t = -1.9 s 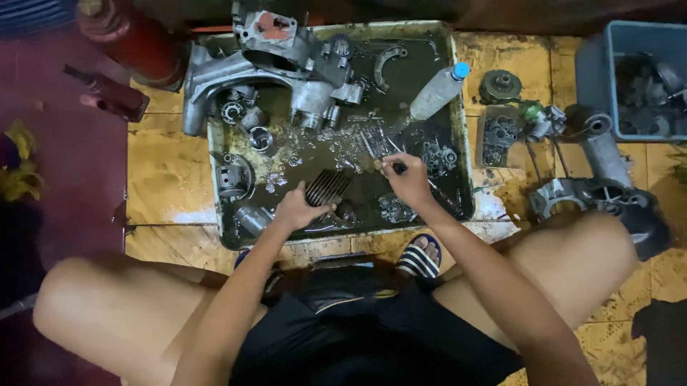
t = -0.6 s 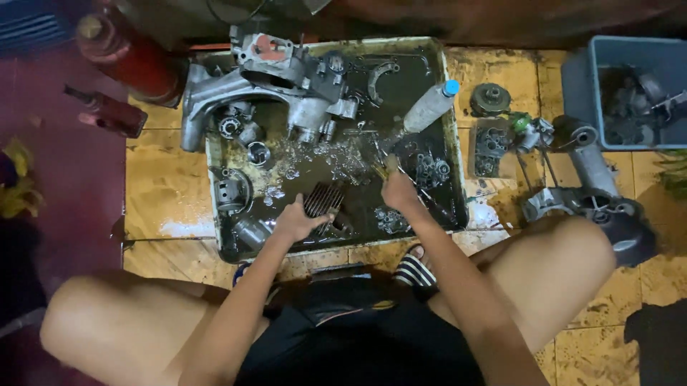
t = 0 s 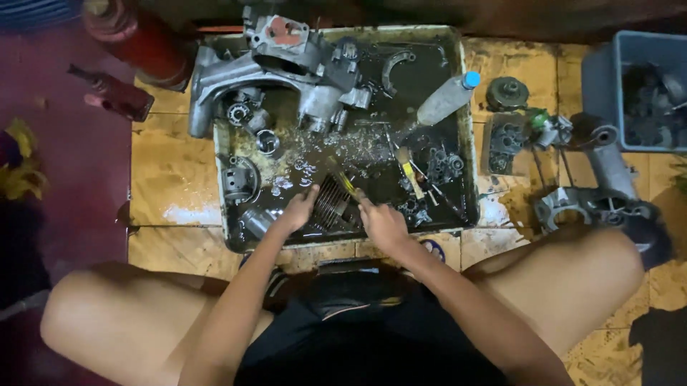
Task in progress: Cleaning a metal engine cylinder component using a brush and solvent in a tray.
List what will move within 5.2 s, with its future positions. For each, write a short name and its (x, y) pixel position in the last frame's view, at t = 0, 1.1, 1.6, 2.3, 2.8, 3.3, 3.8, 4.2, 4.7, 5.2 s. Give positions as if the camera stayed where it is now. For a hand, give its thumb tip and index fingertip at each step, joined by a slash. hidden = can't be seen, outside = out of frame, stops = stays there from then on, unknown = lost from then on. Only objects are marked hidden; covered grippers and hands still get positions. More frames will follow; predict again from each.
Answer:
long wire brush with yellow label: (348, 186) (318, 217) (333, 205) (342, 199) (354, 186) (350, 189) (359, 187) (356, 185) (336, 199) (358, 180)
left hand: (320, 184)/(314, 200) (269, 162)/(271, 176) (276, 165)/(280, 179) (263, 172)/(261, 181) (275, 175)/(268, 184) (323, 213)/(305, 198) (321, 214)/(302, 200) (327, 214)/(307, 201) (320, 211)/(301, 199) (325, 214)/(304, 199)
right hand: (361, 209)/(361, 204) (350, 241)/(351, 236) (363, 222)/(358, 215) (364, 222)/(367, 222) (372, 214)/(369, 206) (367, 209)/(366, 204) (368, 213)/(372, 214) (369, 210)/(367, 205) (358, 228)/(351, 214) (365, 204)/(367, 205)

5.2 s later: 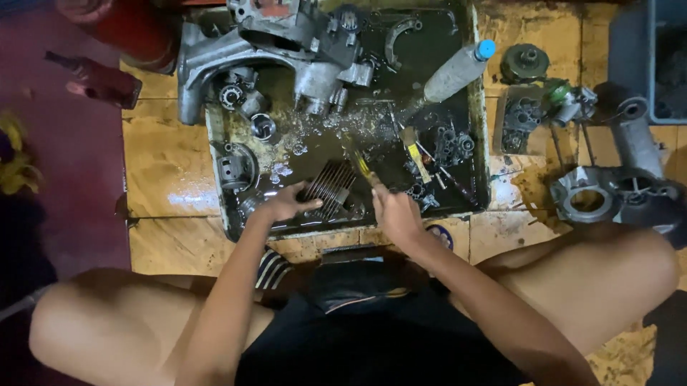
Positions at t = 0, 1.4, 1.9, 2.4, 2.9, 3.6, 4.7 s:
long wire brush with yellow label: (364, 167) (357, 166) (364, 169) (363, 165) (356, 162) (380, 191) (361, 194)
left hand: (330, 204)/(308, 186) (326, 179)/(315, 189) (322, 182)/(316, 195) (324, 181)/(314, 189) (325, 179)/(315, 187) (320, 184)/(308, 189) (316, 197)/(313, 201)
right hand: (372, 193)/(374, 193) (378, 182)/(379, 192) (396, 182)/(399, 193) (388, 177)/(391, 187) (382, 184)/(376, 185) (392, 194)/(384, 190) (367, 200)/(362, 199)

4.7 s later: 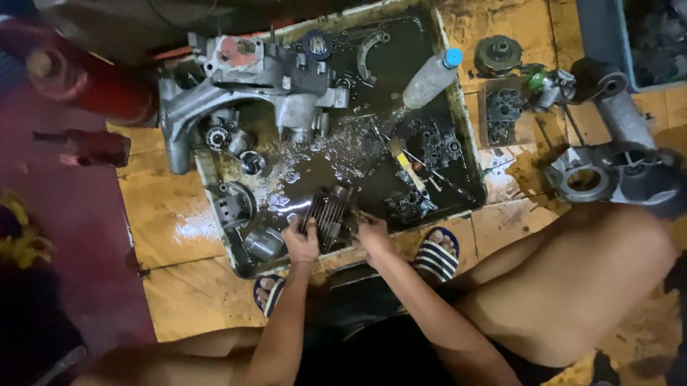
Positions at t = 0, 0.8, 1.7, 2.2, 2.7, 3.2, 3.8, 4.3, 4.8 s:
long wire brush with yellow label: (355, 214) (347, 207) (354, 209) (357, 211) (360, 220) (366, 177) (345, 151) (348, 184) (347, 232)
left hand: (311, 224)/(309, 228) (310, 219)/(308, 223) (308, 217)/(307, 225) (309, 215)/(309, 223) (309, 220)/(307, 226) (312, 227)/(301, 220) (304, 186)/(304, 202) (309, 196)/(307, 215) (311, 202)/(305, 216)
right hand: (362, 219)/(358, 218) (356, 237)/(359, 242) (362, 242)/(359, 221) (371, 242)/(381, 259) (368, 243)/(370, 236) (362, 193)/(360, 204) (336, 187)/(349, 177) (345, 206)/(348, 218) (352, 246)/(352, 276)

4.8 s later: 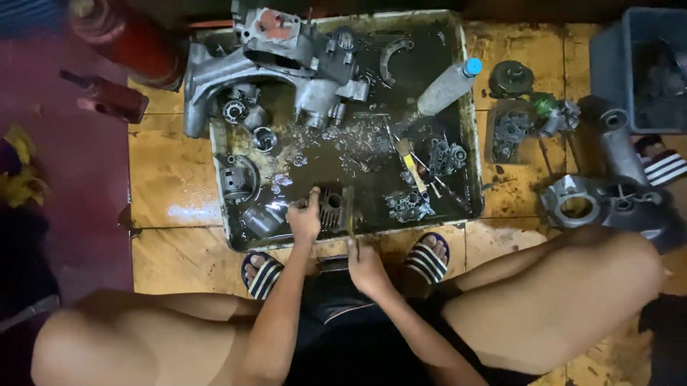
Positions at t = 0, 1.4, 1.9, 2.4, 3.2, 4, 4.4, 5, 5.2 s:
long wire brush with yellow label: (350, 223) (343, 190) (347, 196) (347, 201) (352, 211) (352, 207) (350, 211) (361, 197) (354, 200)
right hand: (352, 237)/(348, 266) (358, 207)/(353, 199) (358, 220)/(354, 214) (348, 222)/(353, 222) (354, 248)/(355, 247) (356, 244)/(356, 244) (351, 250)/(352, 253) (363, 230)/(363, 232) (358, 234)/(356, 234)

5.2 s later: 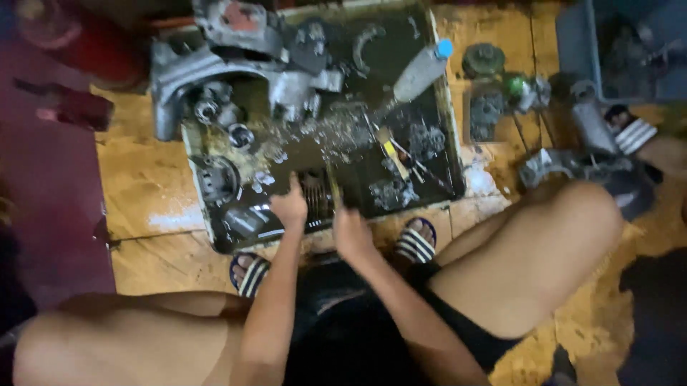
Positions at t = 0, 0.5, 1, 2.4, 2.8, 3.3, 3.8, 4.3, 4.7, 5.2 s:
dark finned engine cylinder: (315, 193) (317, 190) (309, 180) (314, 174) (314, 174) (317, 173) (315, 176) (311, 172) stops
long wire brush with yellow label: (335, 189) (335, 193) (340, 194) (342, 205) (342, 197) (346, 194) (337, 183) (334, 195) (334, 177) (333, 184)
left hand: (294, 174)/(285, 194) (298, 166)/(294, 184) (286, 163)/(294, 185) (299, 157)/(296, 175) (298, 160)/(289, 177) (302, 156)/(297, 173) (299, 163)/(293, 178) (298, 156)/(289, 173) (301, 158)/(296, 177) (299, 156)/(295, 172)
right hand: (341, 222)/(340, 222) (334, 227)/(336, 235) (345, 235)/(344, 238) (346, 244)/(349, 232) (342, 229)/(346, 207) (346, 224)/(350, 200) (338, 209)/(338, 192) (335, 223)/(335, 204) (336, 205)/(336, 184) (336, 207)/(335, 191)

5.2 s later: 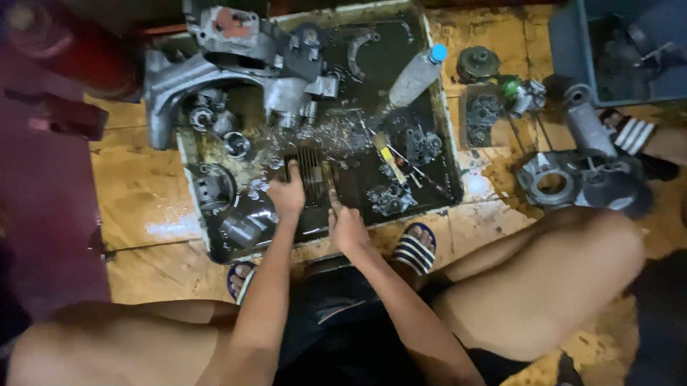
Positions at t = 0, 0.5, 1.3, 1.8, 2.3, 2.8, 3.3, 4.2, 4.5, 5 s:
dark finned engine cylinder: (309, 176) (309, 178) (302, 182) (299, 184) (294, 181) (299, 186) stops
long wire brush with yellow label: (331, 190) (347, 182) (342, 207) (325, 194) (319, 203) (340, 212) (335, 208) (340, 200) (338, 209) (329, 202)
left hand: (296, 162)/(292, 178) (295, 163)/(291, 177) (280, 159)/(281, 174) (285, 161)/(275, 182) (275, 159)/(270, 172) (281, 162)/(274, 173) (294, 157)/(273, 170) (286, 160)/(279, 167) (285, 161)/(278, 170) (286, 158)/(274, 172)
right hand: (333, 213)/(333, 196) (348, 209)/(346, 201) (345, 242)/(345, 213) (327, 226)/(324, 200) (321, 241)/(316, 218) (341, 247)/(345, 226) (351, 225)/(356, 229) (359, 213)/(346, 209) (349, 222)/(343, 216) (344, 218)/(338, 212)

